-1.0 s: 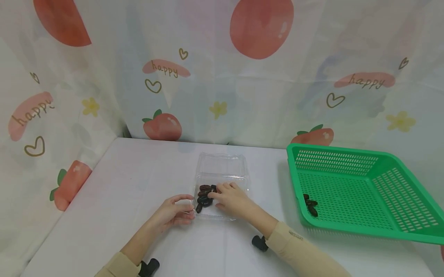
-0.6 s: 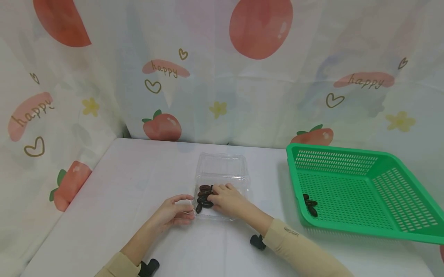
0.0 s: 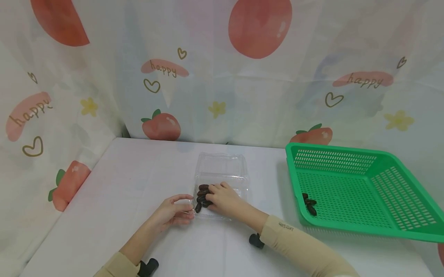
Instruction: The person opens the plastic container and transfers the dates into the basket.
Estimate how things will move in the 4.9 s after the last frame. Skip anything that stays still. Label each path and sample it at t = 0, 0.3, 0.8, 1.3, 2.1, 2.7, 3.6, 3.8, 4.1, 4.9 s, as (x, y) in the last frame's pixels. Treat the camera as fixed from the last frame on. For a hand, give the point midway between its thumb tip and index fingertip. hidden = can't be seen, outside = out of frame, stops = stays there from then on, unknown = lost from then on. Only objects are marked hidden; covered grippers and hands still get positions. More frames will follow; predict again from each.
dark dried date: (206, 203) (206, 202) (215, 190) (243, 181) (297, 182) (322, 186) (323, 201) (323, 209) stops
right hand: (216, 204) (216, 202) (224, 190) (253, 183) (305, 183) (327, 188) (331, 200) (331, 202) (330, 201) (287, 179)

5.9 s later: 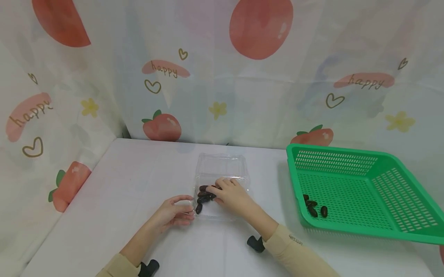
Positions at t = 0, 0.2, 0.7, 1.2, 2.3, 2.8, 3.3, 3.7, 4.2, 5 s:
dark dried date: (199, 209) (199, 209) (199, 209) (201, 209) (215, 192) (245, 186) (278, 184) (309, 178) (319, 186) (318, 196)
right hand: (219, 194) (214, 197) (209, 203) (209, 209) (225, 192) (254, 187) (287, 185) (317, 180) (327, 187) (325, 198)

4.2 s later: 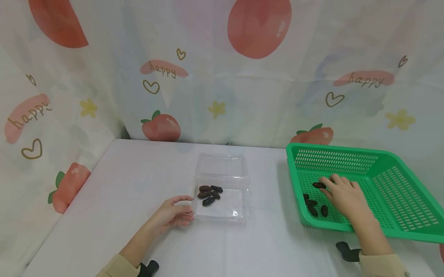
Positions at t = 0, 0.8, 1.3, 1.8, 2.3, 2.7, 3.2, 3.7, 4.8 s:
dark dried date: (319, 185) (318, 196) (318, 201) stops
large dark dried date: (209, 202) (209, 202) (209, 202) (209, 202) (209, 202) (209, 202) (209, 202) (208, 202) (219, 188)
right hand: (328, 186) (326, 197) (326, 189) (292, 176) (250, 180) (228, 190) (220, 197) (219, 199) (229, 187)

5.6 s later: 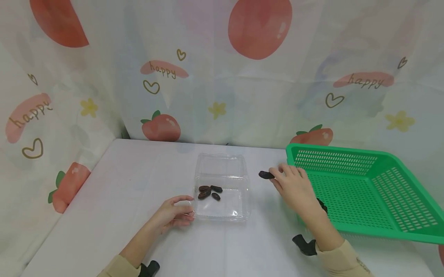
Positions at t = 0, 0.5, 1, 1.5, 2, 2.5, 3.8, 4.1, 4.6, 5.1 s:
large dark dried date: (266, 175) (300, 176) (325, 181) (330, 188) (332, 200) (330, 203) stops
right hand: (279, 177) (310, 177) (335, 184) (340, 190) (340, 195) (336, 190) (244, 178) (231, 185) (224, 194) (224, 196)

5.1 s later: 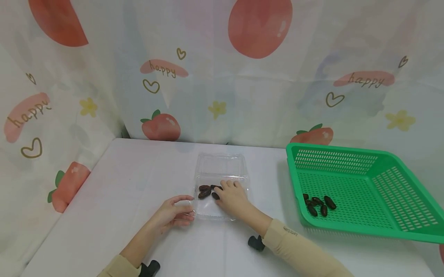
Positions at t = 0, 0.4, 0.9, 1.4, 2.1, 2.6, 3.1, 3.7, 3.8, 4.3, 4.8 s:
small dark dried date: (216, 195) (215, 196) (215, 191) (225, 182) (273, 173) (306, 175) (325, 180) (326, 187) (325, 189) (321, 194) (312, 189)
right hand: (224, 195) (224, 194) (225, 191) (236, 183) (285, 176) (315, 179) (334, 183) (335, 189) (334, 190) (330, 191) (325, 182)

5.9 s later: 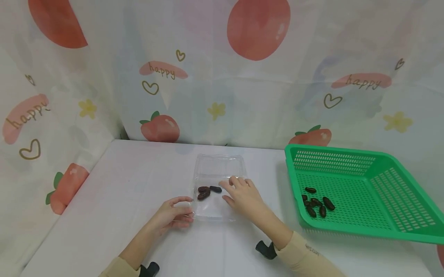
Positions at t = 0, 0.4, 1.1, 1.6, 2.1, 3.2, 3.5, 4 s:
brown dried date: (203, 195) (203, 195) (204, 196) (204, 196) (206, 193) (267, 176) (288, 177) (321, 181)
right hand: (230, 191) (218, 194) (215, 194) (215, 195) (219, 192) (279, 180) (300, 181) (333, 186)

